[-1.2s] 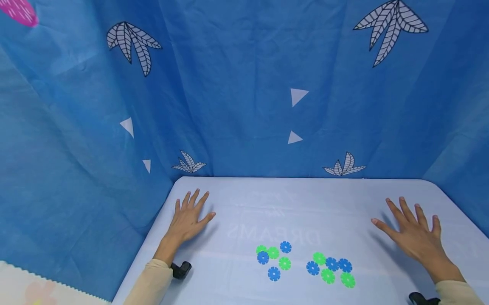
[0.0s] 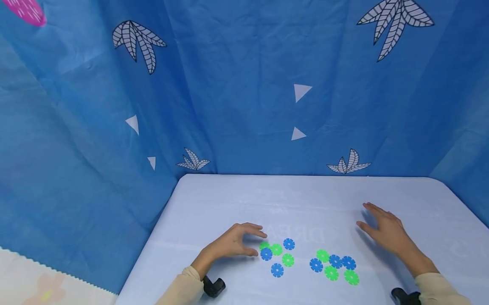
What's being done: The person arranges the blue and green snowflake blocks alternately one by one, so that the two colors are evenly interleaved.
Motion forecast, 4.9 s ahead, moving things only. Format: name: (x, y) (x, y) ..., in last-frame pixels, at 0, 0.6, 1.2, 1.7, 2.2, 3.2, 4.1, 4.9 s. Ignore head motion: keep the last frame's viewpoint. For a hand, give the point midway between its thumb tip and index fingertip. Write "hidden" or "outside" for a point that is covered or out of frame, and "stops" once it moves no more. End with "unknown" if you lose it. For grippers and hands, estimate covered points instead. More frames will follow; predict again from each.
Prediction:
blue snowflake block: (266, 254) (266, 254) (266, 254) (266, 254) (267, 254) (265, 252) (257, 216) (254, 212)
left hand: (262, 249) (266, 257) (267, 256) (268, 256) (268, 257) (265, 254) (256, 218) (254, 214)
right hand: (364, 216) (356, 219) (319, 228) (291, 241) (279, 248) (275, 253) stops

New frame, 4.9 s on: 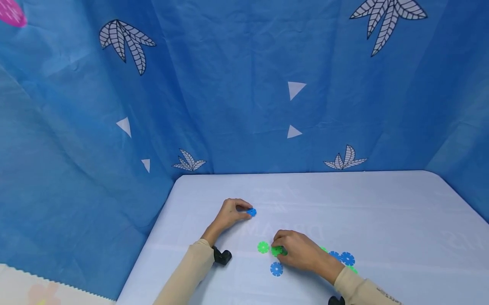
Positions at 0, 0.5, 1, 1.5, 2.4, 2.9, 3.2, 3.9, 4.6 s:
green snowflake block: (277, 251) (277, 251) (273, 237) (266, 218) (262, 213) stops
right hand: (274, 256) (274, 256) (270, 240) (264, 222) (260, 215) (259, 214) unknown

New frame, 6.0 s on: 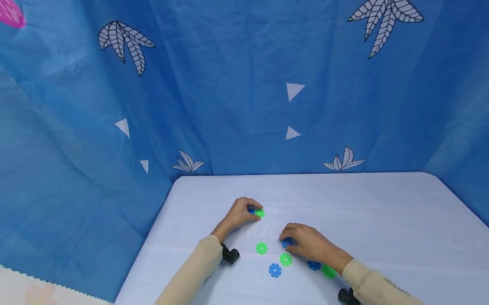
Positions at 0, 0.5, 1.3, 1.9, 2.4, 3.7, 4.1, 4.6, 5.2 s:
blue snowflake block: (287, 243) (288, 244) (283, 237) (277, 227) (271, 217) (269, 214) stops
right hand: (282, 248) (283, 250) (278, 241) (272, 230) (268, 220) stops

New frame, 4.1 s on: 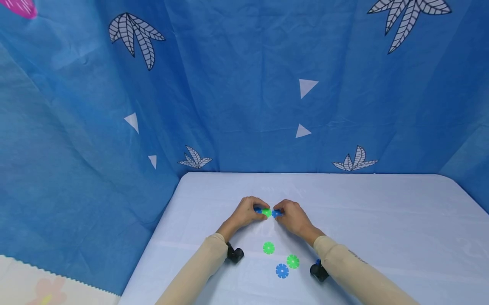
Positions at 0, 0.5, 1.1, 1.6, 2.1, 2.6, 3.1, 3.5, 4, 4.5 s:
left hand: (269, 215) (269, 214) (269, 214) (269, 214) (269, 214) (274, 212) (279, 214) stops
right hand: (276, 215) (275, 215) (276, 216) (286, 231) (288, 258) (291, 265) stops

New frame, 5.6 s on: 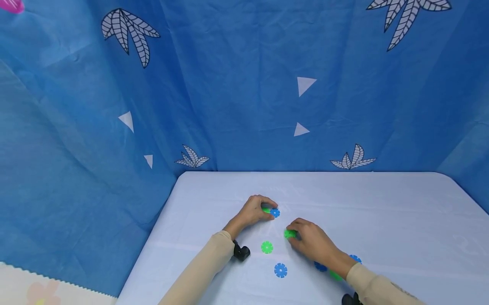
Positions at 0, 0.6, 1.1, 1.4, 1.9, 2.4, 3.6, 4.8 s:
green snowflake block: (290, 234) (286, 223) (285, 218) stops
right hand: (288, 237) (284, 226) (283, 221) (284, 220) (284, 218) (284, 217) (284, 217) (278, 274)

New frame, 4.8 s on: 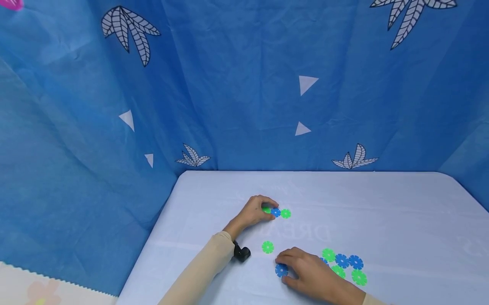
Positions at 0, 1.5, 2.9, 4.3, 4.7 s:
blue snowflake block: (281, 270) (284, 276) (298, 228) (298, 215) (297, 215)
left hand: (277, 214) (288, 216) stops
right hand: (279, 274) (281, 282) (295, 231) (297, 217) (297, 217)

